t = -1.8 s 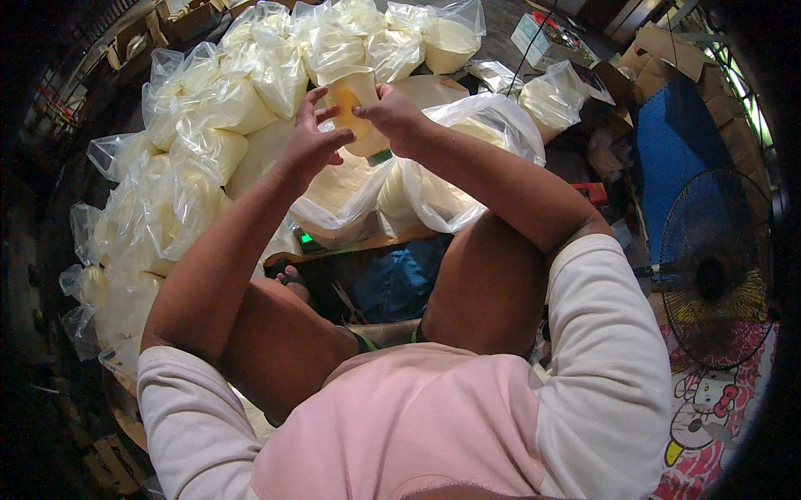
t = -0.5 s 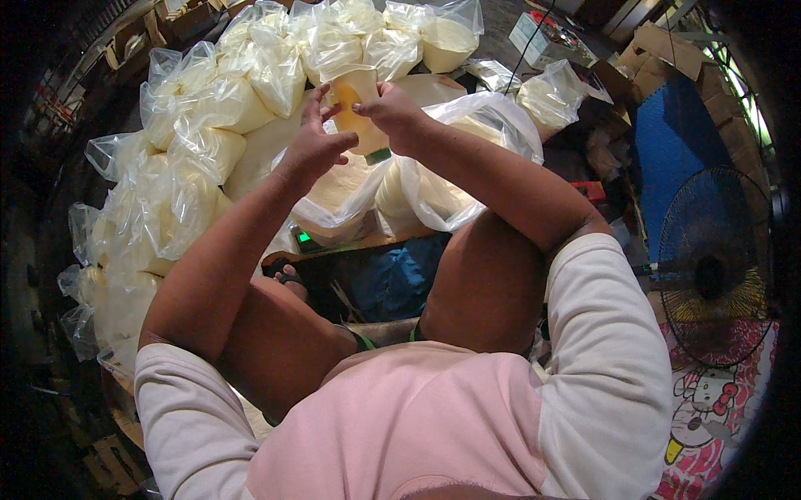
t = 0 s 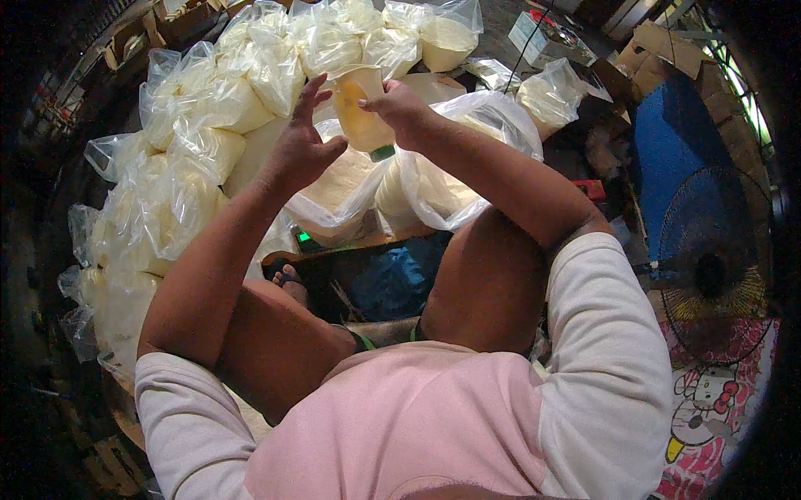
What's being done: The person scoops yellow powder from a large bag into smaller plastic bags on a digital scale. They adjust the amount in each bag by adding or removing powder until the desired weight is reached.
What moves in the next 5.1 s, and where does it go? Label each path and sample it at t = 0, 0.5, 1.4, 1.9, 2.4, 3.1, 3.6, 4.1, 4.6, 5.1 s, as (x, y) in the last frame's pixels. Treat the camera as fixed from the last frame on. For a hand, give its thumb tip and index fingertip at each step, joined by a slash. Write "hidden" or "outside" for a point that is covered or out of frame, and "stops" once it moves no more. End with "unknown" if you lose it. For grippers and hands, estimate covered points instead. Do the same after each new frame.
left hand: (344, 141)/(323, 77) (337, 136)/(311, 74) (348, 137)/(321, 82) (347, 143)/(333, 83) (333, 133)/(322, 77) (341, 133)/(337, 83) (338, 137)/(339, 89) (336, 140)/(340, 95) (338, 146)/(340, 100) (330, 145)/(329, 90)
right hand: (356, 102)/(359, 88) (350, 108)/(343, 99) (346, 113)/(341, 99) (347, 110)/(346, 94) (353, 98)/(349, 86) (346, 103)/(345, 87) (348, 103)/(347, 89) (351, 103)/(349, 87) (348, 102)/(346, 91) (353, 97)/(352, 84)

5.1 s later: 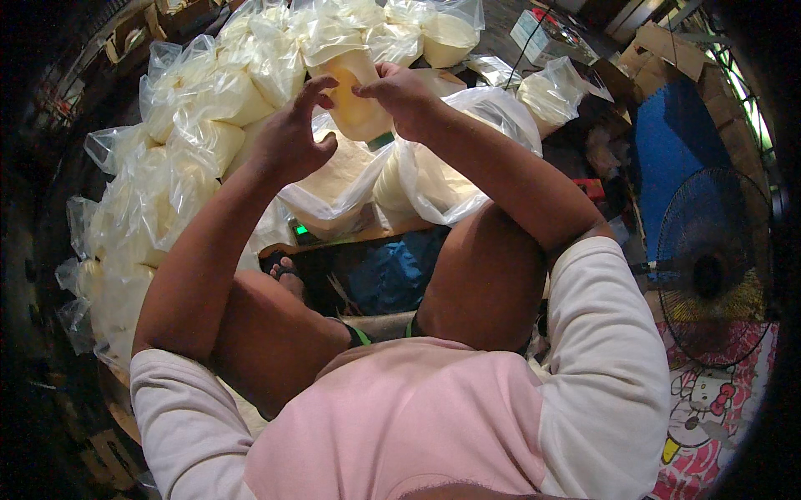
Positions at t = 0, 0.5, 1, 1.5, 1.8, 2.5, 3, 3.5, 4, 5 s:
left hand: (329, 136)/(330, 82) (332, 137)/(331, 79) (347, 136)/(339, 80) (349, 141)/(345, 90) (338, 132)/(335, 77) (355, 140)/(348, 87) (351, 143)/(350, 87) (348, 137)/(341, 75) (359, 147)/(351, 85) (353, 142)/(350, 78)

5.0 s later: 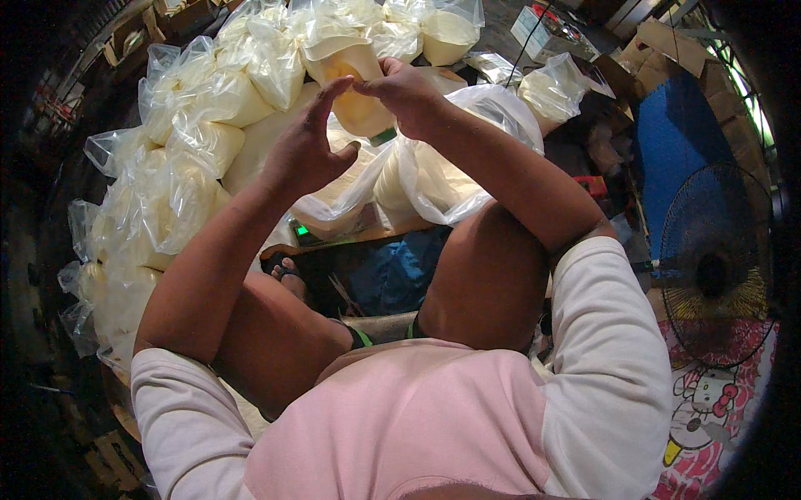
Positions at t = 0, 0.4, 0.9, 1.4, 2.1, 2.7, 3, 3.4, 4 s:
plastic jug scoop with green cap: (353, 90) (350, 91) (352, 93) (350, 99) (368, 95) (497, 126) (469, 146) (464, 158) (463, 159)
small lump of yellow powder: hidden hidden hidden hidden (321, 79) (186, 235) (186, 253) (188, 250) (186, 238)
left hand: (350, 143)/(345, 78) (350, 137)/(341, 69) (345, 141)/(342, 78) (346, 141)/(342, 83) (322, 119)/(302, 50) (187, 229)/(185, 220) (182, 242)/(181, 236) (185, 240)/(183, 238) (159, 210)/(179, 218)
right hand: (352, 82)/(354, 71) (350, 82)/(350, 70) (349, 87)/(348, 74) (349, 94)/(343, 84) (372, 85)/(368, 76) (496, 123)/(492, 119) (474, 155)/(473, 152) (463, 161)/(454, 156) (461, 158)/(450, 146)

